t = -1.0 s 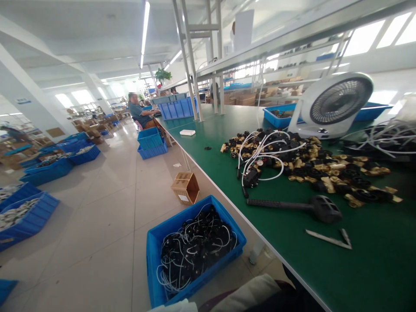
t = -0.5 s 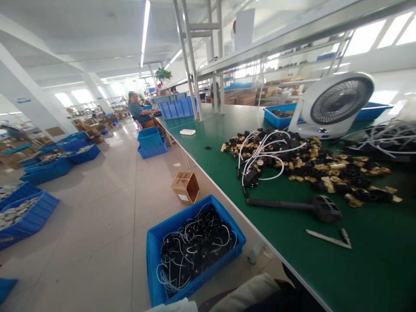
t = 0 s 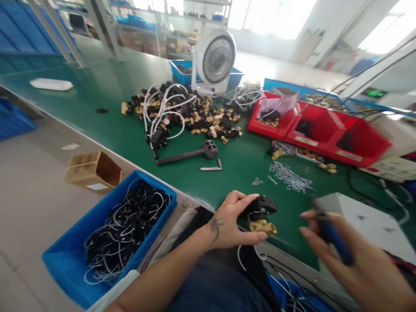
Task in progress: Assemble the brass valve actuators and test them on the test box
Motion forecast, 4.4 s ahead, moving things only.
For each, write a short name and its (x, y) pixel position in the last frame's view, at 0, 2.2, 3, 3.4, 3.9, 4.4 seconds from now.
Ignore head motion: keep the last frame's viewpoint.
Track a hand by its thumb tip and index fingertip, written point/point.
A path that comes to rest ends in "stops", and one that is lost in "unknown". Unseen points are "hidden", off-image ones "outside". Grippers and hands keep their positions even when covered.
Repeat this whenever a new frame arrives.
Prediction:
blue-handled cutting pliers: (330, 232) outside (309, 229) (296, 234) (375, 240) (313, 231)
left hand: (268, 240)/(259, 194) (264, 240)/(262, 198) (265, 240)/(263, 199) (266, 241)/(265, 200) stops
right hand: (306, 229)/(303, 220) (367, 232)/(367, 215) (328, 230)/(316, 224) (320, 233)/(306, 227) (339, 228)/(332, 221) (327, 231)/(314, 225)

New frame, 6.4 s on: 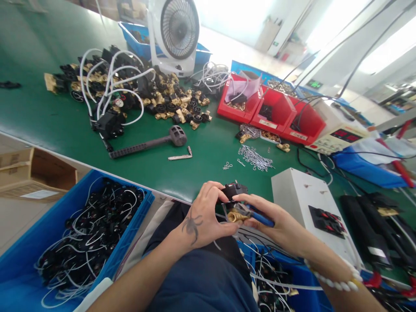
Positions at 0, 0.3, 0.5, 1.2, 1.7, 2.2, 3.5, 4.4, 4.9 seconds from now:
black actuator with brass valve and white cable: (233, 199) (234, 198) (235, 198) (236, 198) (236, 200) (237, 202) (237, 201) (226, 206) (216, 210)
blue-handled cutting pliers: (256, 216) (256, 215) (346, 202) (378, 214) (265, 213) (289, 210) (261, 212) hidden hidden
right hand: (242, 217)/(229, 199) (252, 214)/(241, 200) (296, 193)/(292, 186) (310, 200)/(305, 192) (289, 209)/(278, 204) (290, 207)/(281, 201) (280, 209)/(268, 205) unknown

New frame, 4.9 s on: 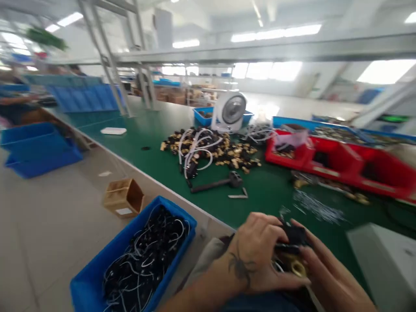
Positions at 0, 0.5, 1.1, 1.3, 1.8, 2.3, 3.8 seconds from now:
black actuator with brass valve and white cable: (291, 250) (338, 278) (363, 292) (325, 275) (341, 305) (315, 267) (321, 285)
left hand: (326, 296)/(292, 246) (321, 282)/(334, 285) (331, 288)/(310, 235) (340, 285)/(310, 246) outside/(318, 257) (295, 244)/(308, 247) (312, 279)/(299, 237)

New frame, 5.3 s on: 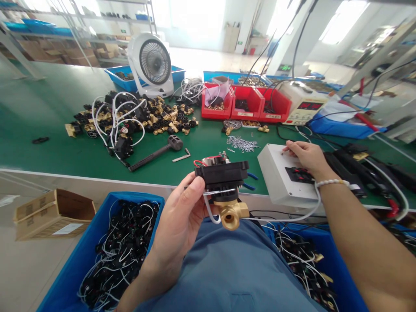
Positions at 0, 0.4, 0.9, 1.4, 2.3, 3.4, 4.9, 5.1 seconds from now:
black actuator with brass valve and white cable: (222, 185) (223, 185) (215, 177) (213, 184) (209, 180) (203, 176) (195, 175) (184, 179)
left hand: (204, 172)/(216, 165) (206, 174)/(216, 164) (196, 165)/(223, 168) (192, 168)/(221, 171) (184, 167)/(194, 151) (181, 167)/(208, 169) (181, 170)/(202, 153) (178, 170)/(197, 152)

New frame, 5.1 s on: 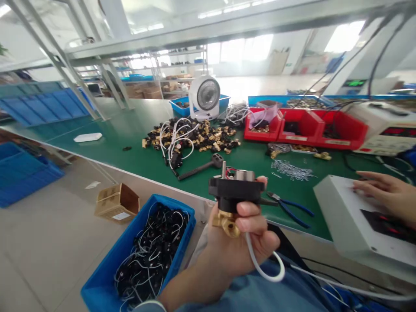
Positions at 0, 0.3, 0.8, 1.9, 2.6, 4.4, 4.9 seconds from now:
black actuator with brass valve and white cable: (234, 198) (235, 198) (264, 199) (277, 213) (274, 211) (182, 155) (265, 231)
left hand: (231, 189)/(248, 176) (235, 193)/(248, 176) (258, 191)/(246, 175) (269, 198)/(264, 193) (267, 198)/(270, 191) (164, 154)/(181, 146) unknown

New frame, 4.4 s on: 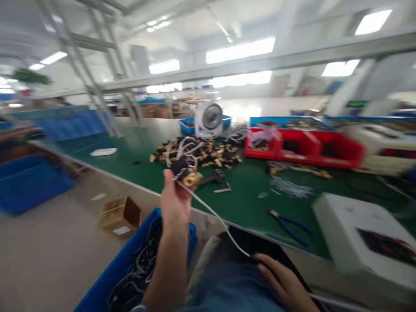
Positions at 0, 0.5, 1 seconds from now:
black actuator with brass valve and white cable: (183, 171) (256, 243) outside
right hand: (260, 264)/(252, 260) outside/(289, 296) unknown

